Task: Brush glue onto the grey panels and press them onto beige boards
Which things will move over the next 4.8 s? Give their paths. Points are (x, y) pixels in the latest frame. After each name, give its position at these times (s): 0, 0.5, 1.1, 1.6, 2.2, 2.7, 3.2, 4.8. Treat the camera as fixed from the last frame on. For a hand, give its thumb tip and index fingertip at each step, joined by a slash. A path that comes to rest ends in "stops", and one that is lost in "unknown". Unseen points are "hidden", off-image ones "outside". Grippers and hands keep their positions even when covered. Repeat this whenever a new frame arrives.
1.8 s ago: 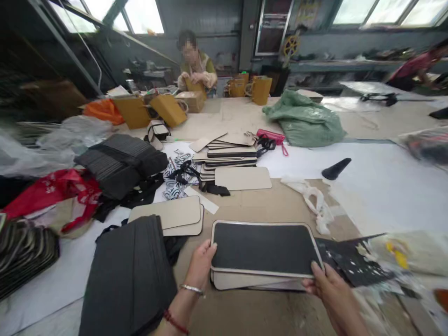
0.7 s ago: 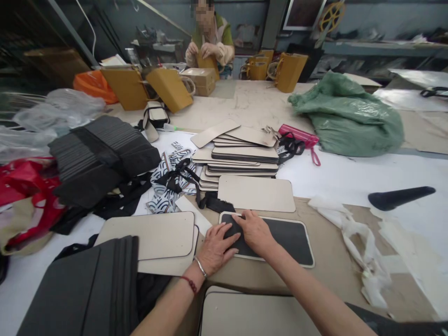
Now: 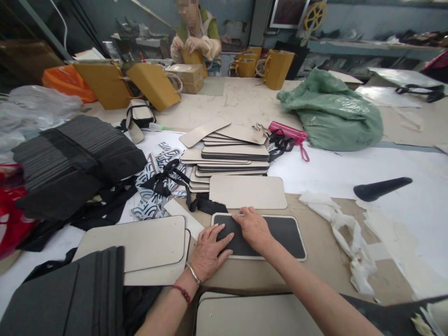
beige board faced with grey panel: (260, 236) (258, 237) (253, 238) (255, 238) (255, 237) (259, 241) (263, 241) outside
left hand: (227, 249)/(233, 235) (227, 249)/(233, 236) (262, 239)/(266, 224) (235, 232)/(240, 219) (208, 239)/(211, 238) (216, 233)/(215, 240) (218, 233)/(211, 243) outside
right hand: (240, 220)/(233, 217) (310, 235)/(310, 240) (272, 225)/(275, 228) (267, 226)/(270, 229) (293, 229)/(294, 233) (305, 238)/(311, 252) (298, 242)/(311, 256) outside

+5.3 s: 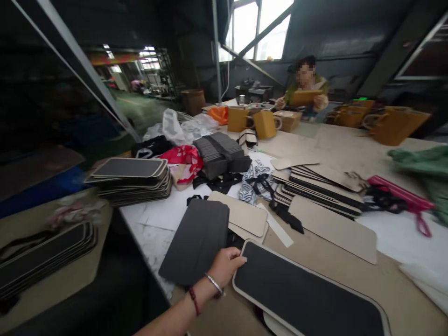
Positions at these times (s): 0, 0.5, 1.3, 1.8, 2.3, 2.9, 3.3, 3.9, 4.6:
beige board faced with grey panel: (308, 297) (222, 245) (266, 227) (275, 197) (273, 198) (272, 200) stops
stack of beige boards: (280, 325) (280, 325) (280, 325) (280, 325) (280, 325) (280, 325) (280, 325) (280, 325) outside
left hand: (247, 261)/(240, 267) (178, 236)/(171, 244) (239, 205)/(232, 209) (253, 182)/(250, 185) (244, 188)/(241, 189) (275, 217)/(281, 210) (276, 219)/(280, 212) (279, 229)/(281, 230) (277, 290)/(266, 266)

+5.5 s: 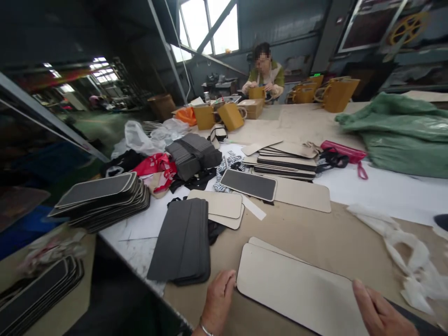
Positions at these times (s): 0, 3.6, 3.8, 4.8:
stack of beige boards: (301, 291) (320, 223) stops
single dark grey panel: hidden (185, 240) (182, 239) (221, 279)
left hand: (232, 277)/(237, 275) (169, 250)/(160, 238) (167, 254)/(161, 241) (191, 254)/(189, 248)
right hand: (349, 284)/(349, 290) (231, 250)/(234, 254) (199, 243)/(201, 246) (259, 292)/(265, 304)

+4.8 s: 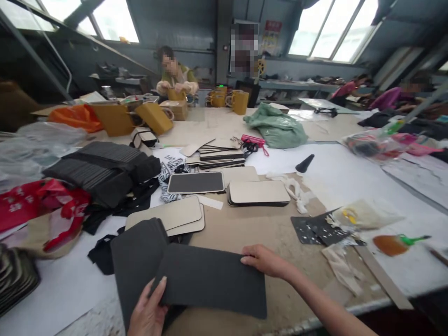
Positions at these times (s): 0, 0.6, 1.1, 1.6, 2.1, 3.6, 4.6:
stack of dark grey panels: (139, 259) (139, 259) (139, 259) (149, 273) (141, 275) (262, 245) (265, 262)
single dark grey panel: (212, 278) (286, 259) (159, 285) (150, 285) (136, 287) hidden (264, 260)
left hand: (170, 281)/(161, 278) (246, 265)/(242, 270) (99, 250)/(94, 253) (134, 272)/(138, 273) (125, 281)/(128, 276) (237, 261)/(219, 237) (242, 249)/(235, 252)
right hand: (245, 262)/(252, 267) (301, 240)/(301, 244) (191, 275)/(202, 279) (170, 264)/(178, 253) (146, 291)/(161, 264) (293, 257)/(289, 235) (331, 233)/(328, 240)

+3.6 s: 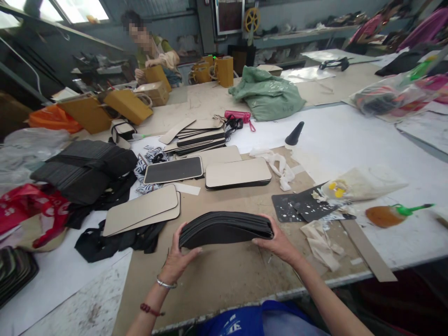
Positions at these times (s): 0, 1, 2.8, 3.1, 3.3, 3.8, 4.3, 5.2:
stack of dark grey panels: (225, 229) (234, 243) (242, 238) (236, 240) stops
yellow-handled glue brush: (339, 188) (339, 188) hidden (315, 229) (240, 238) (216, 232) (289, 217) (275, 245)
left hand: (197, 246)/(184, 224) (208, 233)/(206, 236) (202, 236)/(204, 236) (198, 250)/(189, 236) (199, 271)/(200, 257) (200, 270)/(204, 261) stops
right hand: (255, 239)/(258, 216) (306, 209)/(303, 216) unknown

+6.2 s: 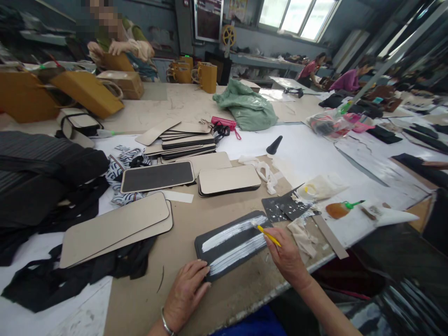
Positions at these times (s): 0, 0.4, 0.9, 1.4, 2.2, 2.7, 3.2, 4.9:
single dark grey panel: (234, 245) (234, 245) (234, 245) (234, 245) (240, 241) (239, 243) (239, 244) (248, 156)
yellow-handled glue brush: (267, 234) (244, 242) (252, 252) (260, 245) (260, 244) (277, 234) (294, 224) hidden
left hand: (206, 281)/(210, 270) (205, 282)/(207, 275) (205, 284)/(207, 277) (195, 268)/(196, 253) (201, 252)/(202, 251) (201, 256)/(202, 262) (200, 257)/(201, 262) (222, 153)/(221, 151)
right hand: (268, 235)/(261, 228) (244, 244)/(240, 240) (253, 252)/(253, 249) (263, 242)/(264, 243) (263, 239)/(260, 241) unknown

